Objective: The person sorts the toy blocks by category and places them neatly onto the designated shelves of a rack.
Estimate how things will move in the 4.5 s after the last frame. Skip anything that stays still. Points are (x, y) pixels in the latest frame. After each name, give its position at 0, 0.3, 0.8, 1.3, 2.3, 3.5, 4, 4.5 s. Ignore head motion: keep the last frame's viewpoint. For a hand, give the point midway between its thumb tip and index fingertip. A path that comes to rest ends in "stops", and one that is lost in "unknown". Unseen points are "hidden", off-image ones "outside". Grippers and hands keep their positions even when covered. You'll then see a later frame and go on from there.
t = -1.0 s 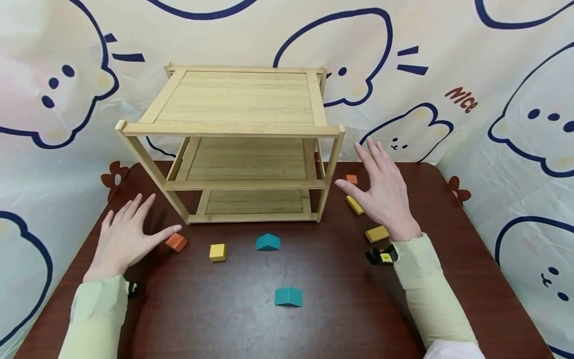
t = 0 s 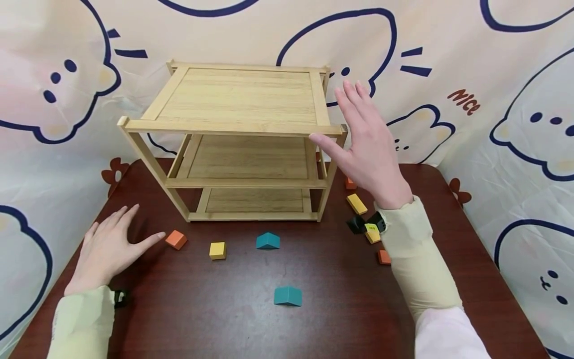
orange cube block: (176, 239) (176, 239) (176, 239) (176, 239) (176, 239) (177, 233) (182, 227) (190, 221)
left hand: (142, 219) (136, 220) (135, 224) (125, 232) (175, 236) (176, 232) (181, 226) (188, 220)
right hand: (318, 112) (307, 105) (301, 110) (299, 116) (297, 117) (296, 111) (297, 112) (295, 116)

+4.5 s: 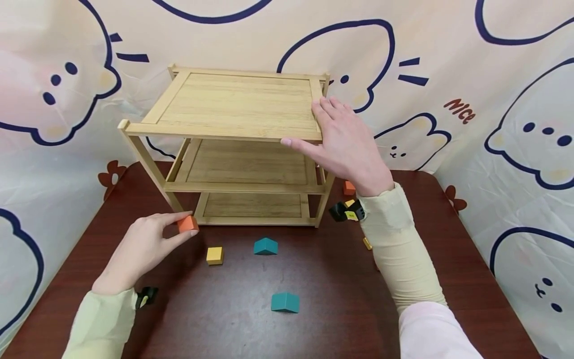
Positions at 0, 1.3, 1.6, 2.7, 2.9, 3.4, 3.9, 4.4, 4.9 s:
orange cube block: (187, 224) (193, 204) (195, 200) (190, 173) (189, 168) (188, 151) (188, 127) (183, 108) (180, 102)
left hand: (186, 223) (192, 204) (193, 202) (187, 178) (185, 173) (185, 154) (184, 126) (180, 109) (179, 101)

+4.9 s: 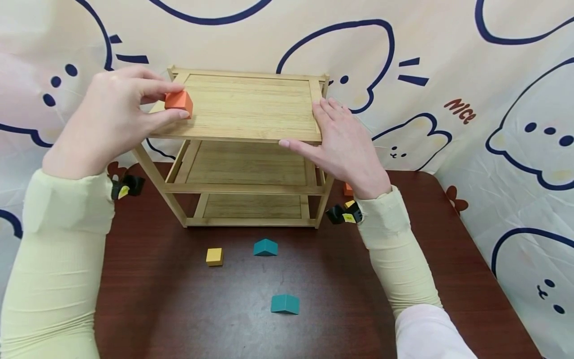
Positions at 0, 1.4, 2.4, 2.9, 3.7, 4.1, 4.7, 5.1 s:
left hand: (177, 102) (172, 92) (182, 135) (201, 172) (213, 212) (214, 225) (220, 245) (216, 255)

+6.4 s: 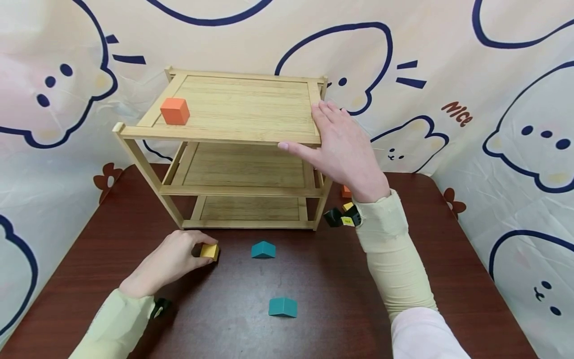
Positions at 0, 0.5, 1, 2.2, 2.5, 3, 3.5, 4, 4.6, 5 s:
yellow cube block: (210, 251) (210, 249) (210, 245) (212, 231) (211, 226) (214, 214) (211, 199) (208, 178) (213, 147) (211, 126)
left hand: (209, 251) (208, 248) (210, 243) (212, 229) (212, 225) (214, 213) (211, 198) (208, 180) (212, 147) (210, 126)

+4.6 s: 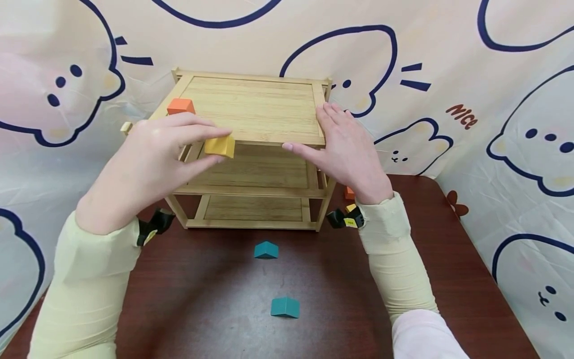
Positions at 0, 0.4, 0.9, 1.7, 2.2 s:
yellow cube block: (220, 147) (219, 127) (216, 108) (216, 111) (215, 114)
left hand: (218, 147) (217, 126) (216, 107) stops

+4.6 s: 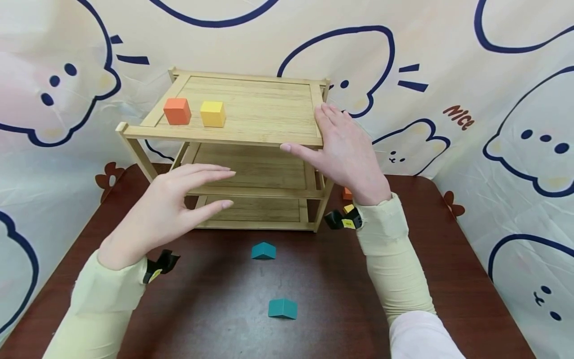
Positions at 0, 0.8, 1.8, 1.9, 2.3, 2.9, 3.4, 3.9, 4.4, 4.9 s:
teal triangular block: (264, 250) (264, 250) (264, 250) (264, 250) (264, 250) (264, 251) (263, 251) (261, 246) (259, 242) (254, 236)
left hand: (225, 192) (235, 218) (255, 243) (257, 245) (265, 251) (264, 252) (261, 251) (259, 245) (255, 241) (250, 235)

